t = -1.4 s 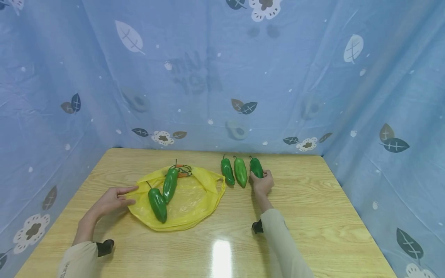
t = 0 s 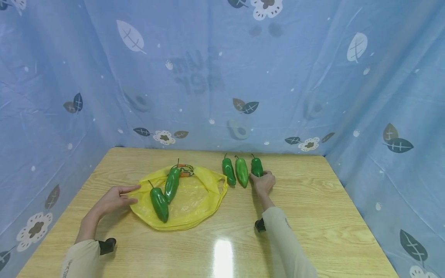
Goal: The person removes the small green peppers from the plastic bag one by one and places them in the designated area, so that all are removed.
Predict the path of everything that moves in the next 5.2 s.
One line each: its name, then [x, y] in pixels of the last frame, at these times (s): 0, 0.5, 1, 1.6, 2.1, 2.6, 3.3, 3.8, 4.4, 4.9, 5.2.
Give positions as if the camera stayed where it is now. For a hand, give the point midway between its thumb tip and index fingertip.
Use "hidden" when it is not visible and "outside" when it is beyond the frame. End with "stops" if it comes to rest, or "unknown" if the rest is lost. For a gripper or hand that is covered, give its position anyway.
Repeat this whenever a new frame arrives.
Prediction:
right hand: [258, 174] [258, 173] [268, 166] [263, 172] [260, 174] [253, 178] [231, 184] [207, 184] [185, 188] [179, 185] [178, 187]

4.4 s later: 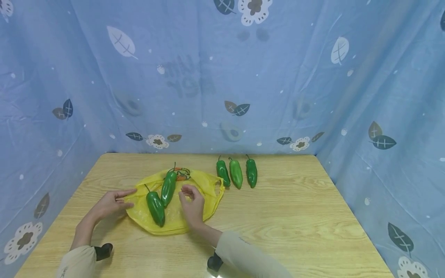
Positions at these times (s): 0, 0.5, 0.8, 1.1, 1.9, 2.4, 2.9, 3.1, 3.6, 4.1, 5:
long curved green pepper: [168, 188] [168, 188] [168, 188] [169, 186] [171, 185] [172, 185] [176, 184] [177, 184] [180, 180] [194, 182] [236, 168]
right hand: [180, 191] [174, 188] [173, 190] [171, 192] [172, 192] [170, 192] [175, 191] [177, 191] [180, 188] [196, 191] [238, 177]

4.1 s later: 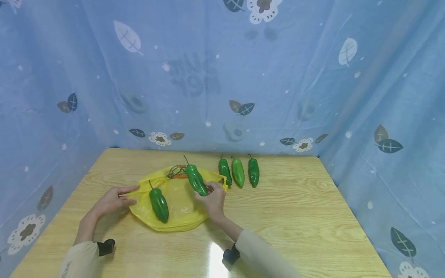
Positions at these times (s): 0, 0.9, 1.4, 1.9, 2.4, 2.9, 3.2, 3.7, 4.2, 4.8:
long curved green pepper: [196, 180] [239, 168] [263, 167] [270, 170] [267, 173] stops
right hand: [198, 189] [241, 176] [264, 174] [271, 178] [268, 181] stops

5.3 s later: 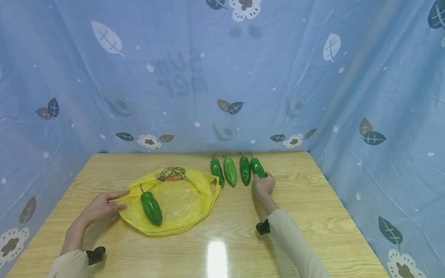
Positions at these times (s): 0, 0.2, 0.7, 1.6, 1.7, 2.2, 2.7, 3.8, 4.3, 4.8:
plump green pepper: [152, 208] [152, 208] [152, 208] [152, 208] [152, 208] [152, 208] [141, 196] [142, 201] [151, 193] [186, 182]
yellow plastic bag: [172, 200] [170, 199] [166, 197] [161, 195] [160, 196] [160, 196] [164, 194] [164, 195] [163, 196] [160, 196]
left hand: [128, 200] [126, 198] [123, 196] stops
right hand: [262, 175] [262, 175] [266, 175] [166, 179] [162, 177] [162, 168] [142, 190] [147, 205] [153, 201] [184, 191]

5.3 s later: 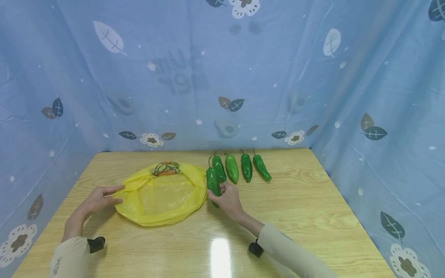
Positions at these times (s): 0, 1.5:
plump green pepper: [213, 185] [227, 205]
right hand: [215, 194] [229, 215]

